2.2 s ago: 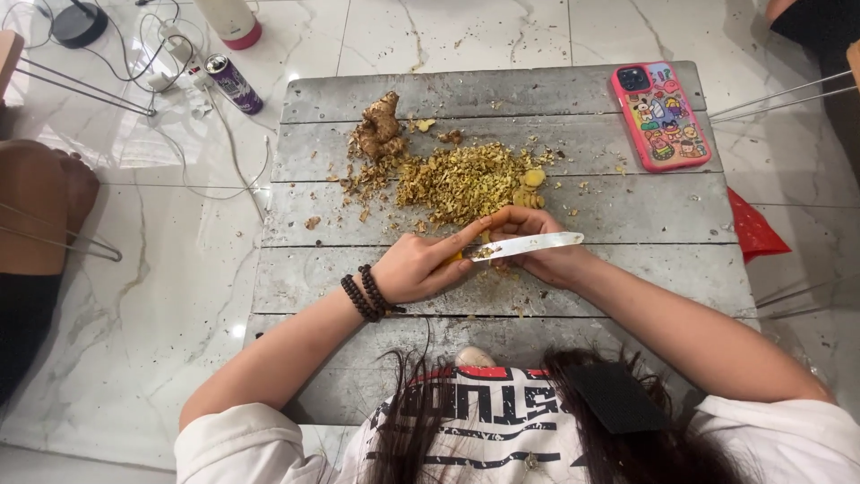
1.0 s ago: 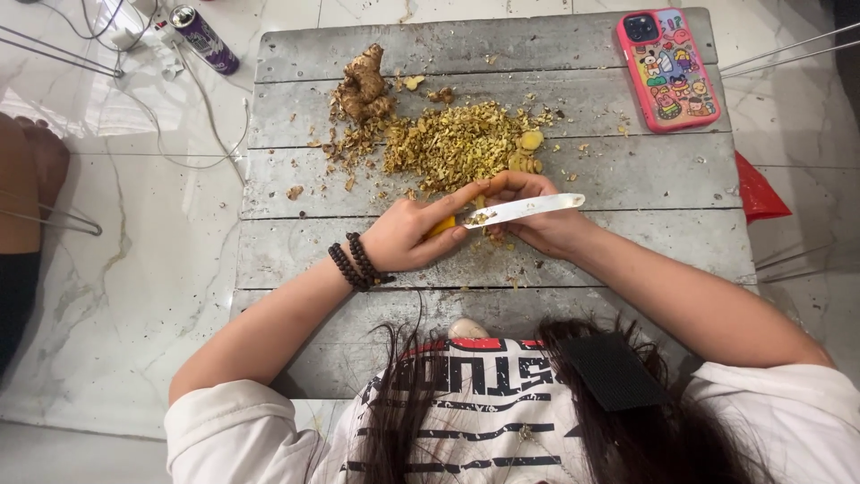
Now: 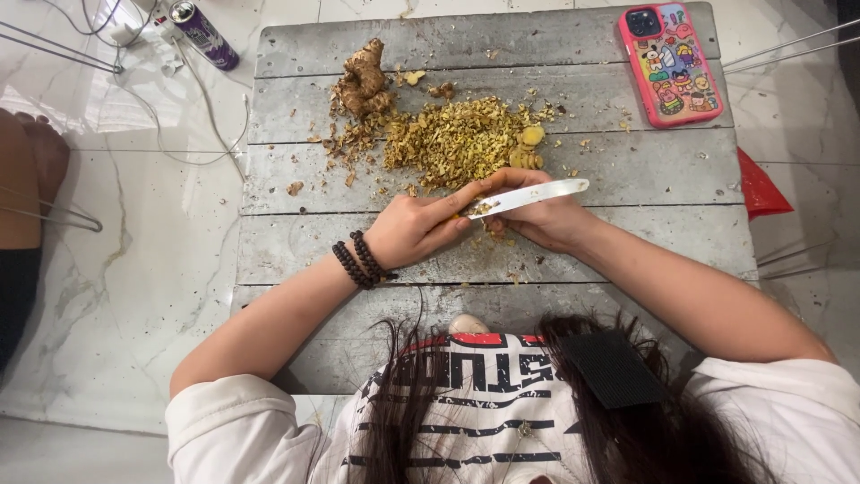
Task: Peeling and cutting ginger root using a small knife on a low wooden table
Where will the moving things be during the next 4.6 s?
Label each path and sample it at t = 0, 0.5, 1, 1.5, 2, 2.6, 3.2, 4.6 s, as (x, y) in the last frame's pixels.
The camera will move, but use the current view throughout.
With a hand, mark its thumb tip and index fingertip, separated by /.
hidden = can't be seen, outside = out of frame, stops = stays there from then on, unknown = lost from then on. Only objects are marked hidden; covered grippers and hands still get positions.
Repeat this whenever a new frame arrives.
small knife with yellow handle: (511, 199) (508, 188) (510, 192) (502, 183) (511, 187) (504, 184) (514, 197) (514, 189)
right hand: (494, 207)/(487, 189) (493, 206)/(490, 192) (494, 207)/(489, 196) (494, 199)/(488, 182) (492, 201)/(493, 183) (490, 196)/(487, 163) (497, 201)/(493, 179) (504, 201)/(484, 163)

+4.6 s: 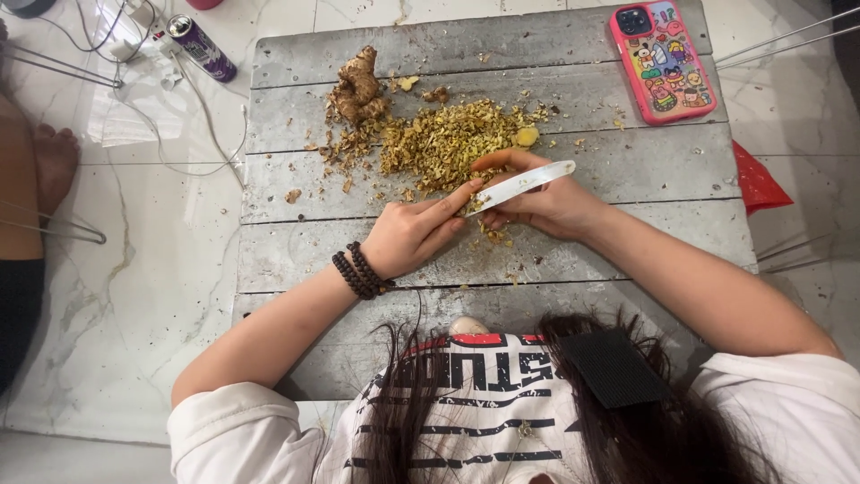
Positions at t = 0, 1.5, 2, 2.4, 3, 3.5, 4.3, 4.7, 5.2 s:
small knife with yellow handle: (507, 190) (505, 204) (507, 201) (500, 189) (501, 195) (575, 224) (568, 217) (545, 173) (422, 183)
phone in pink cartoon case: (662, 62) (662, 62) (662, 62) (662, 62) (692, 52) (601, 74) (614, 63) (650, 43) (645, 62)
left hand: (459, 221)/(477, 180) (458, 229)/(476, 181) (461, 227)/(480, 185) (459, 221)/(477, 183) (462, 221)/(474, 185) (531, 205)/(558, 162) (523, 197)/(548, 153) (487, 171)/(509, 124) (386, 196)/(395, 162)
right hand: (498, 202)/(477, 165) (499, 195)/(489, 178) (495, 193)/(486, 176) (519, 161)/(504, 139) (718, 28)/(694, 20) (665, 59)/(585, 41) (649, 57)/(595, 41) (633, 81)/(657, 54) (623, 90)/(649, 68)

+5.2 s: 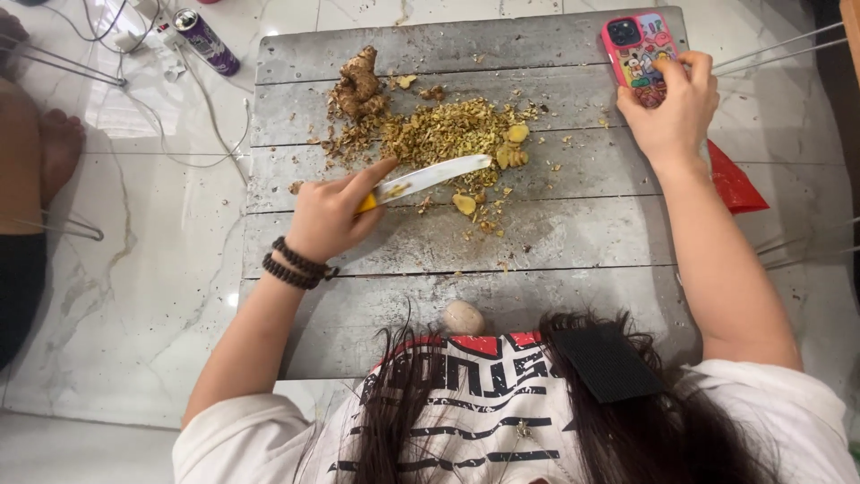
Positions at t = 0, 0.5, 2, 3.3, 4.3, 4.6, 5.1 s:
small knife with yellow handle: (418, 179) (390, 151) (410, 186) (415, 189) (505, 214) (506, 219) (506, 228)
phone in pink cartoon case: (646, 62) (630, 98) stops
ginger slice: (465, 204) (465, 204) (465, 204) (458, 218) (485, 208) (485, 212) (481, 217)
left hand: (382, 190)/(391, 157) (361, 175)/(361, 151) (386, 213)/(392, 184) (390, 216)/(397, 186) (469, 231)/(480, 184) stops
right hand: (625, 88)/(652, 67) (709, 128)/(711, 148) (692, 151)/(717, 125) (473, 231)/(468, 212) (499, 217)/(496, 196) (501, 219)/(493, 196) (510, 219)/(490, 197)

